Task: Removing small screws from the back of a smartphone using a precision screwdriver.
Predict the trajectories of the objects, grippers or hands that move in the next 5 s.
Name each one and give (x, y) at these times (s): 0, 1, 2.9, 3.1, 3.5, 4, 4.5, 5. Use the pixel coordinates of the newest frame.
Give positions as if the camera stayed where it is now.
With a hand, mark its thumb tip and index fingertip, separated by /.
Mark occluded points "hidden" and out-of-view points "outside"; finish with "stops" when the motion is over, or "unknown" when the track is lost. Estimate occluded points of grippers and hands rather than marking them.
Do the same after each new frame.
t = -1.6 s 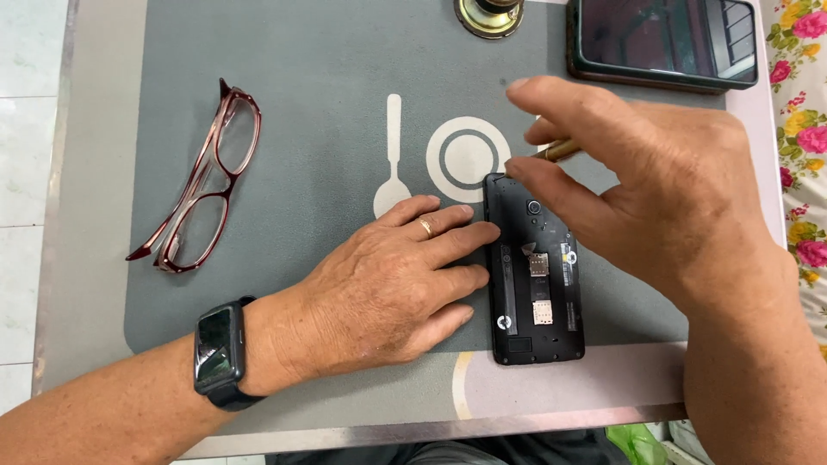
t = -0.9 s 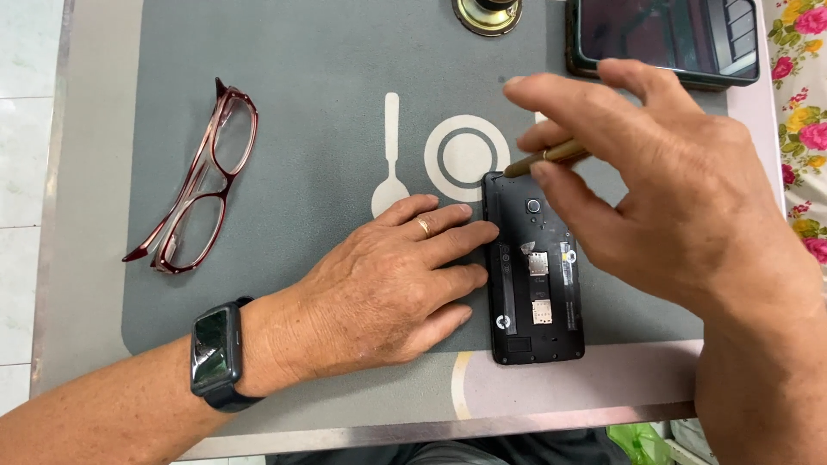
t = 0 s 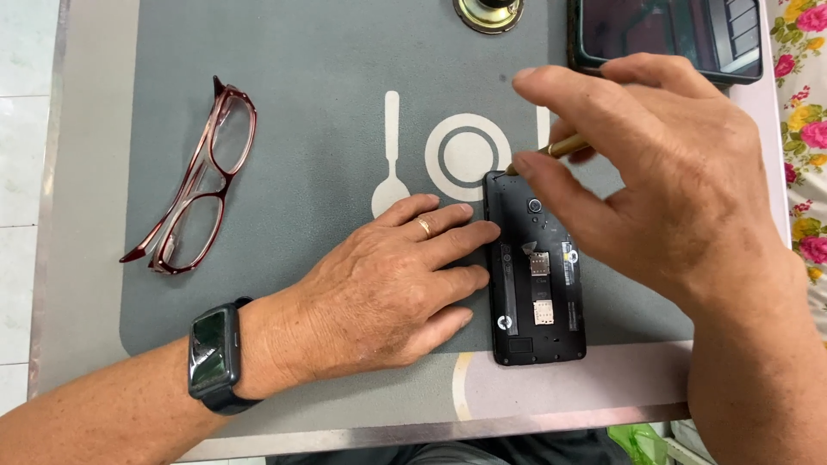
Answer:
gold precision screwdriver: (560, 149) (558, 151) (561, 144) (564, 141) (563, 141) (562, 140) (609, 130) (660, 119)
right hand: (535, 141)/(524, 88) (558, 139)/(514, 108) (553, 120)/(538, 84) (541, 127)/(533, 81) (564, 120)/(541, 94) (565, 138)/(528, 83) (553, 128)/(527, 93) (624, 96)/(630, 54)

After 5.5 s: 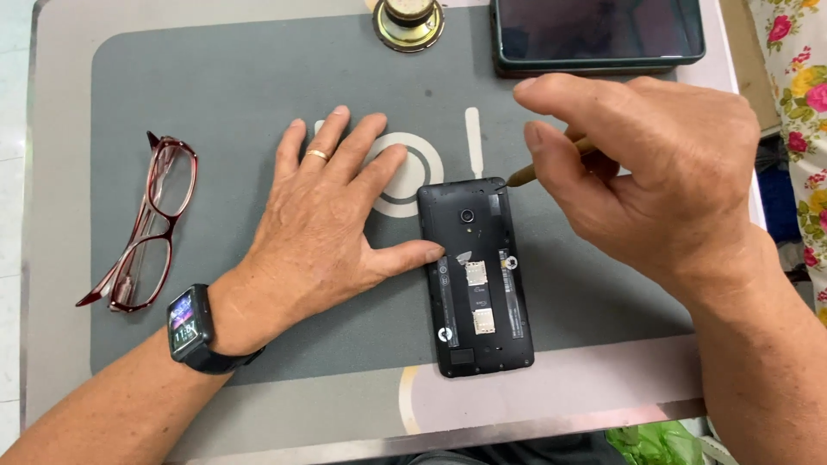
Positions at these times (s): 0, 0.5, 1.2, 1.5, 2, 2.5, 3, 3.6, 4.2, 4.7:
gold precision screwdriver: (574, 150) (571, 150) (570, 155) (574, 143) (567, 143) (568, 140) (553, 149) stops
left hand: (435, 256)/(396, 159) (436, 256)/(396, 162) (435, 254)/(399, 161) (435, 255)/(399, 163) (434, 256)/(400, 162) (435, 258)/(416, 179) (440, 255)/(416, 176) stops
right hand: (548, 107)/(531, 99) (548, 108)/(530, 107) (540, 108)/(525, 112) (541, 104)/(532, 97) (534, 112)/(522, 104) (528, 114)/(528, 91) (563, 160)/(493, 110) (546, 149)/(501, 102) (541, 149)/(506, 102) (529, 134)/(510, 102)

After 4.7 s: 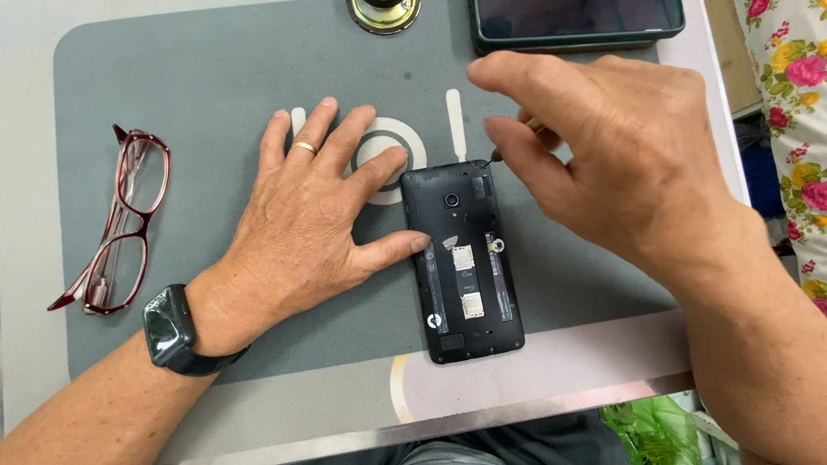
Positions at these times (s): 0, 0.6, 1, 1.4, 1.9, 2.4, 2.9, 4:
left hand: (424, 243)/(398, 157) (422, 244)/(396, 159) (424, 241)/(396, 159) (424, 241)/(398, 156) (423, 241)/(397, 158) (423, 241)/(396, 159) (422, 239)/(396, 157) (421, 241)/(412, 168)
right hand: (506, 111)/(485, 78) (503, 101)/(499, 75) (518, 108)/(478, 79) (534, 126)/(486, 87) (517, 126)/(472, 96) (523, 108)/(462, 79) (534, 129)/(486, 71) (509, 109)/(496, 76)

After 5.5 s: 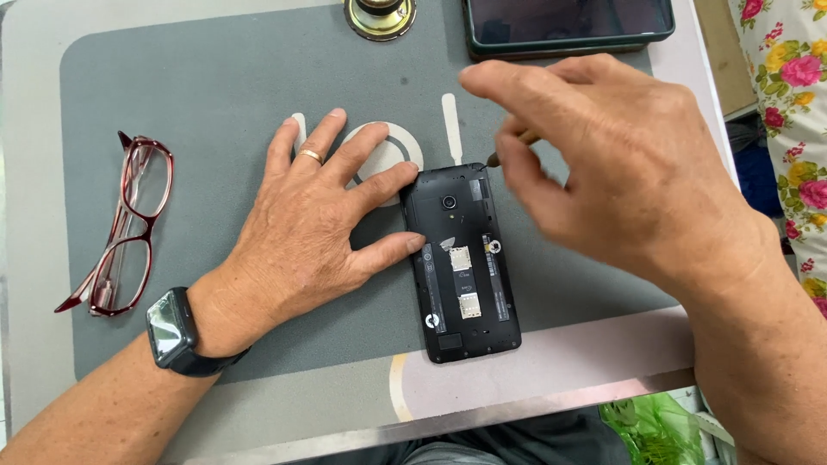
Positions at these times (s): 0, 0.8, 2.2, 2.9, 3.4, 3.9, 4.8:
left hand: (418, 243)/(410, 170) (418, 244)/(408, 170) (417, 243)/(406, 168) (417, 245)/(374, 193) (420, 242)/(371, 200) (411, 263)/(390, 165) (399, 268)/(412, 193)
right hand: (520, 130)/(474, 81) (518, 125)/(475, 101) (525, 131)/(475, 104) (501, 131)/(485, 91) (507, 123)/(469, 89) (529, 128)/(479, 93) (514, 132)/(476, 99)

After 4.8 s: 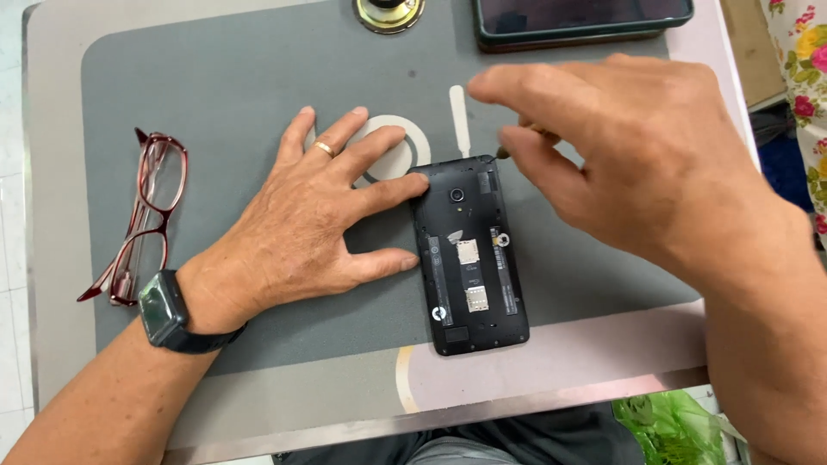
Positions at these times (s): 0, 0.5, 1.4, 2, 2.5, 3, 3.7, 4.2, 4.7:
left hand: (408, 261)/(421, 186) (411, 278)/(427, 180) (413, 271)/(428, 188) (418, 296)/(434, 185) (417, 285)/(432, 186) (417, 283)/(432, 185) (418, 281)/(433, 185) stops
right hand: (523, 123)/(484, 89) (523, 125)/(478, 87) (519, 125)/(469, 98) (523, 131)/(472, 90) (518, 125)/(471, 102) (516, 117)/(452, 110) (518, 112)/(483, 76) (534, 129)/(474, 80) (537, 128)/(463, 90)

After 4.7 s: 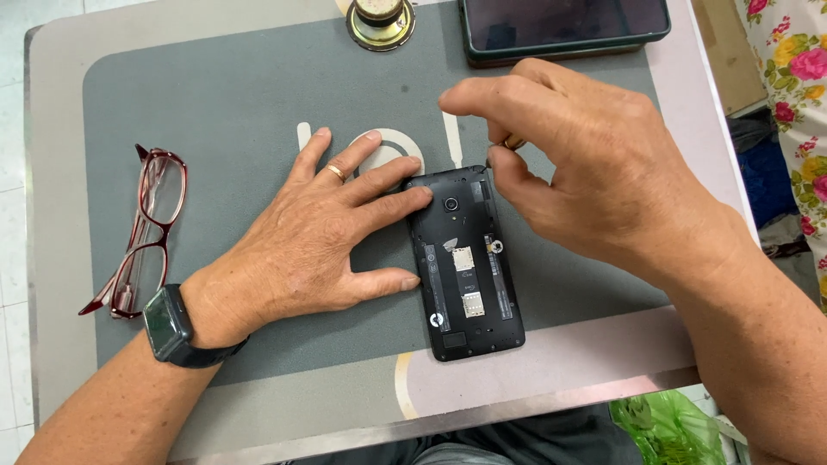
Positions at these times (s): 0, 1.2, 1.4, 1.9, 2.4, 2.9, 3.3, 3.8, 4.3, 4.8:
gold precision screwdriver: (513, 141) (522, 138) (508, 147) (529, 133) (521, 142) (528, 129) (525, 138) (533, 135) (534, 131) (539, 142)
right hand: (524, 139)/(452, 104) (488, 129)/(471, 91) (518, 143)/(444, 99) (510, 140)/(474, 90) (521, 160)/(467, 86) (524, 130)/(478, 106) (522, 136)/(465, 107) (493, 130)/(491, 93) (498, 125)/(488, 78) (495, 141)/(523, 122)

